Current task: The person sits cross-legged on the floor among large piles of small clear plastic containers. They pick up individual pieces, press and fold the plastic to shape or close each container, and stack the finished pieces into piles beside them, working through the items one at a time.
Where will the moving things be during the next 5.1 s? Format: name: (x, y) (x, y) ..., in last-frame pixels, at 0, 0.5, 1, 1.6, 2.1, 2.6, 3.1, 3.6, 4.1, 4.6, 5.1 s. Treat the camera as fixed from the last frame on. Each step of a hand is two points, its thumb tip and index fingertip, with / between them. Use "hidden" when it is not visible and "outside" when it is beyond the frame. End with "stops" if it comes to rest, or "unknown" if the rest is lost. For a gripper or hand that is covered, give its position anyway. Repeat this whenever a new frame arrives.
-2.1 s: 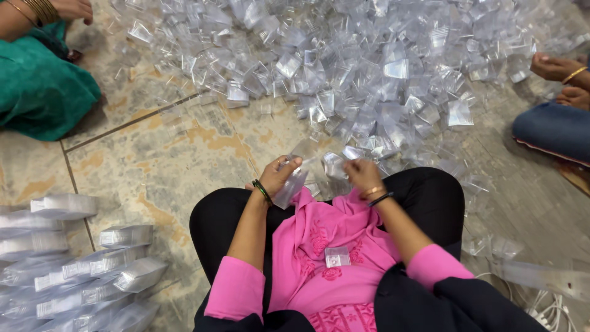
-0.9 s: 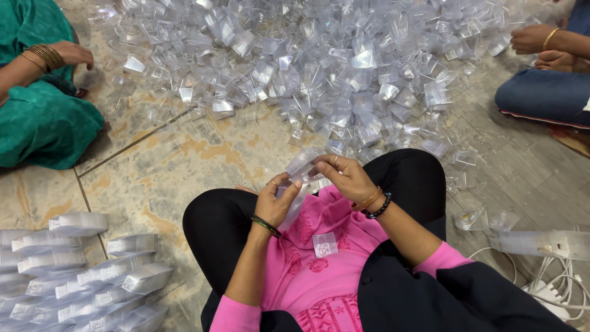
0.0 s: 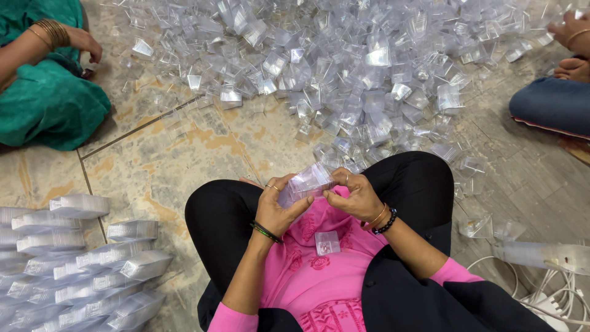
stack of clear plastic cups: (305, 184) (304, 193) (306, 192) (300, 201) (307, 206) (277, 222) (282, 213) (283, 211) (289, 219) (276, 197) (277, 197)
left hand: (311, 200)/(295, 177) (319, 209)/(303, 175) (315, 206)/(300, 188) (312, 205)/(302, 189) (322, 217)/(312, 201) (288, 207)/(282, 198) (285, 203)/(286, 192) (289, 200)/(285, 191) (279, 184)/(294, 181) (237, 182)/(262, 164) (241, 186)/(260, 168)
right hand: (327, 195)/(322, 186) (323, 204)/(322, 198) (330, 197)/(322, 193) (337, 185)/(333, 183) (321, 211)/(311, 197) (329, 254)/(336, 230) (306, 166)/(301, 151) (318, 153)/(320, 153) (316, 180)/(306, 188) (295, 223)/(286, 207) (288, 230)/(299, 198)

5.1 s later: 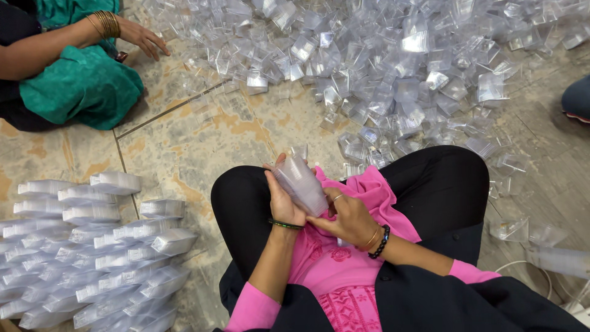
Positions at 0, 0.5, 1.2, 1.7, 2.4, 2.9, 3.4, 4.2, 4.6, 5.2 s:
stack of clear plastic cups: (301, 185) (257, 190) (269, 196) (300, 201) (293, 204) (309, 178) (360, 184) (353, 181) (337, 219) (310, 186)
small clear plastic cup: (299, 151) (299, 151) (298, 148) (310, 162) hidden hidden hidden hidden hidden hidden
left hand: (265, 173)/(285, 156) (228, 170)/(252, 165) (250, 175)/(264, 169) (301, 185)/(306, 177) (290, 180)/(300, 178) (309, 145)/(316, 147) (370, 167)/(376, 163) (352, 198)/(341, 168) (328, 186)/(338, 168) (270, 172)/(276, 150)
right hand: (310, 219)/(323, 188) (361, 159)/(365, 158) (308, 150)/(307, 141) (324, 168)/(314, 167) (349, 136)/(351, 124) (338, 135)/(343, 136) (381, 150)/(381, 149) (399, 173)/(371, 168) (354, 192)/(343, 185) (326, 216)/(333, 181)

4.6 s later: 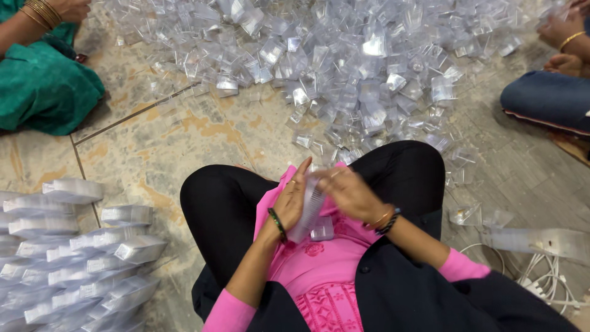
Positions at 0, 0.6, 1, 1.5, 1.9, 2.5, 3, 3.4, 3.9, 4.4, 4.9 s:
stack of clear plastic cups: (307, 205) (280, 176) (277, 180) (278, 175) (207, 155) (165, 193) (139, 216) stops
left hand: (298, 176)/(307, 161) (241, 166)/(246, 145) (241, 168)/(257, 151) (246, 171)/(274, 155) (185, 140)/(199, 131) (165, 195)/(161, 196) (310, 139)/(317, 112) (304, 132)/(284, 121) (296, 145)/(305, 148) (302, 153)/(307, 150) (250, 136)/(254, 137)
right hand: (323, 182)/(313, 176) (298, 207)/(304, 173) (290, 214)/(301, 177) (297, 207)/(288, 195) (294, 205)/(287, 191) (317, 144)/(321, 129) (337, 132)/(336, 127) (328, 133)/(328, 131) (317, 174)/(310, 157) (311, 175)/(304, 159) (289, 158)/(282, 152)

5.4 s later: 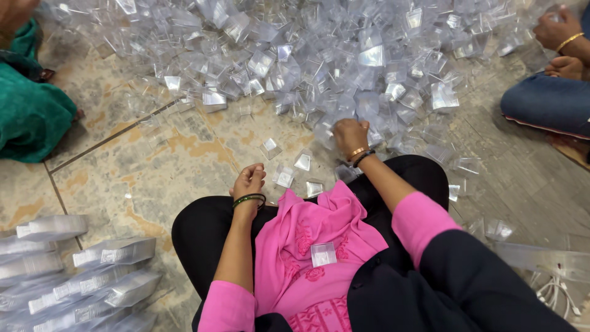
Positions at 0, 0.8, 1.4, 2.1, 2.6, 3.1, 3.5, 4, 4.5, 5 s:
stack of clear plastic cups: hidden (318, 209) (303, 201) hidden hidden (290, 176) (282, 166) (292, 180) (281, 179) (286, 178)
left hand: (260, 164)/(263, 161) (288, 186)/(323, 200) (304, 200)/(308, 186) (245, 148)/(244, 147) (278, 141)/(278, 132) (298, 176)/(293, 162) (262, 146)/(281, 147) (280, 164)/(295, 164) (254, 161)/(266, 159) (286, 163)/(284, 153)
right hand: (330, 127)/(331, 125) (335, 201)/(324, 193) (317, 213)/(309, 195) (291, 168)/(283, 152) (324, 146)/(325, 139) (296, 163)/(298, 156) (333, 115)/(349, 103) (313, 174)/(304, 161) (306, 174)/(303, 164) (286, 163)/(289, 160)

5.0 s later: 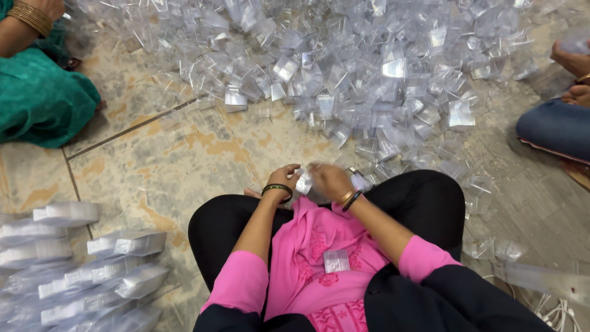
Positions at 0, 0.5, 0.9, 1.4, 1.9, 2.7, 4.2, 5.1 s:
stack of clear plastic cups: (303, 182) (322, 186) (339, 190) (329, 200) (334, 196) hidden (265, 152) (296, 172)
left hand: (304, 168)/(303, 157) (293, 155)/(290, 151) (317, 176)/(335, 185) (331, 195)/(332, 181) (310, 196)/(317, 197) (259, 140)/(257, 142) (243, 136)/(264, 135) (305, 187)/(283, 145)
right hand: (306, 167)/(309, 165) (343, 132)/(340, 132) (350, 182)/(344, 177) (343, 208)/(335, 200) (351, 211)/(342, 203) (302, 184)/(300, 178) (286, 102)/(288, 98) (312, 181)/(307, 172)

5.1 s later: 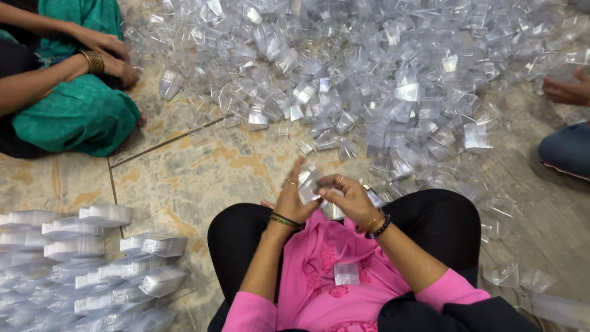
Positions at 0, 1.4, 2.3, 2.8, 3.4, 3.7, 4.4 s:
stack of clear plastic cups: (309, 184) (338, 205) (336, 243) (340, 247) (312, 231) (332, 278) (353, 296)
left hand: (317, 199)/(297, 159) (320, 225)/(317, 197) (330, 249)/(329, 231) (348, 253)/(333, 229) (299, 213)/(302, 206) (311, 233)/(311, 227) (356, 268)/(344, 246)
right hand: (323, 193)/(319, 185) (368, 220)/(363, 194) (360, 243)/(358, 230) (359, 248)/(359, 240) (354, 276)/(346, 256) (342, 316)/(328, 289) (369, 272)/(359, 270)

